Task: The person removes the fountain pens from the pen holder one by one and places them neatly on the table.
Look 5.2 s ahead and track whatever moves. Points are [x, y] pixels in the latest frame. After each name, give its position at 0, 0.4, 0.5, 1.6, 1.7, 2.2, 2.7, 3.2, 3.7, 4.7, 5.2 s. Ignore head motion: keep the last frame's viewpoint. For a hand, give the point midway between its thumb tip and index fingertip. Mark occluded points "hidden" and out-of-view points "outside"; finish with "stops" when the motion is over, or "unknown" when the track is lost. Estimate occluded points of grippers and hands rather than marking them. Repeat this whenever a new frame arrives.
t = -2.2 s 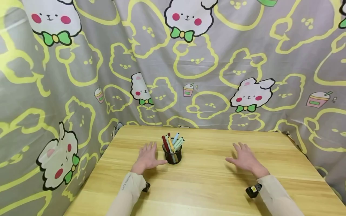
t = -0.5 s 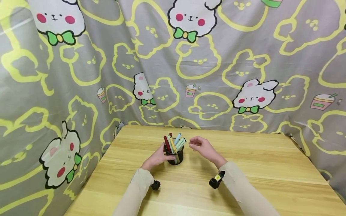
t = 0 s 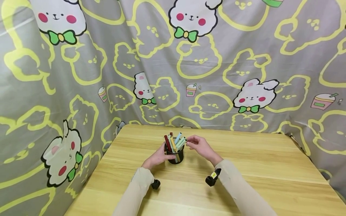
pale green fountain pen: [180, 148] [180, 148] [180, 148] [182, 145] [183, 144] [186, 141] [192, 137] [201, 140] [206, 146] [202, 156] [202, 157]
right hand: [186, 143] [184, 144] [184, 144] [188, 139] [188, 138] [193, 134] [201, 130] [207, 129] [211, 132] [203, 143] [202, 144]

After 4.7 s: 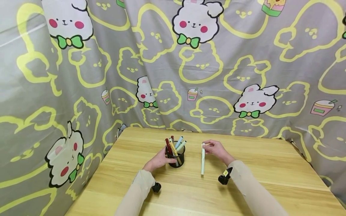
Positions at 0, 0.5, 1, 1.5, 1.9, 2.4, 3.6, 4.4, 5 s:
right hand: [204, 146] [202, 148] [202, 149] [200, 151] [200, 151] [201, 151] [189, 143] [184, 144] [183, 145]

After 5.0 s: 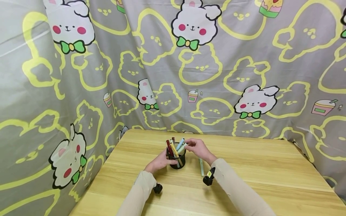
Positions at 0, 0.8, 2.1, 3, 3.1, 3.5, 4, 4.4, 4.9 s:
pale green fountain pen: [180, 151] [183, 149] [194, 142] [208, 150] [209, 151] [212, 156] [212, 161] [212, 162] [211, 164]
right hand: [184, 146] [189, 142] [203, 134] [214, 137] [214, 138] [215, 141] [213, 146] [212, 148] [210, 150]

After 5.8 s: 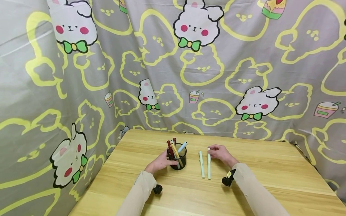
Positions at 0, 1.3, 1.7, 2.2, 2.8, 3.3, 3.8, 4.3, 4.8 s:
right hand: [209, 151] [205, 154] [206, 154] [206, 150] [194, 145] [189, 143] [185, 144] [184, 145] [188, 143]

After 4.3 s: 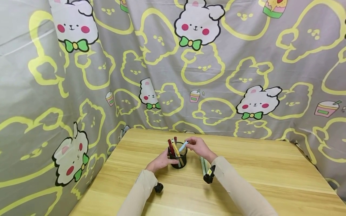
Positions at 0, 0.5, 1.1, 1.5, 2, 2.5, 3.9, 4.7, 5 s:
light blue fountain pen: [181, 149] [183, 149] [187, 145] [190, 140] [198, 139] [205, 143] [215, 157] [216, 163] [215, 164]
right hand: [185, 144] [188, 142] [193, 137] [199, 132] [207, 129] [212, 130] [215, 141] [215, 148] [214, 149]

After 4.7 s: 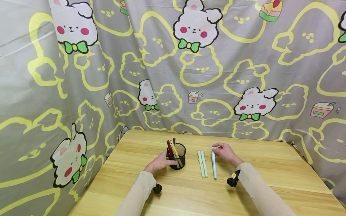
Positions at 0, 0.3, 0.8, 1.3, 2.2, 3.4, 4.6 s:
right hand: [213, 149] [213, 150] [212, 152] [211, 152] [210, 153] [210, 151] [181, 144]

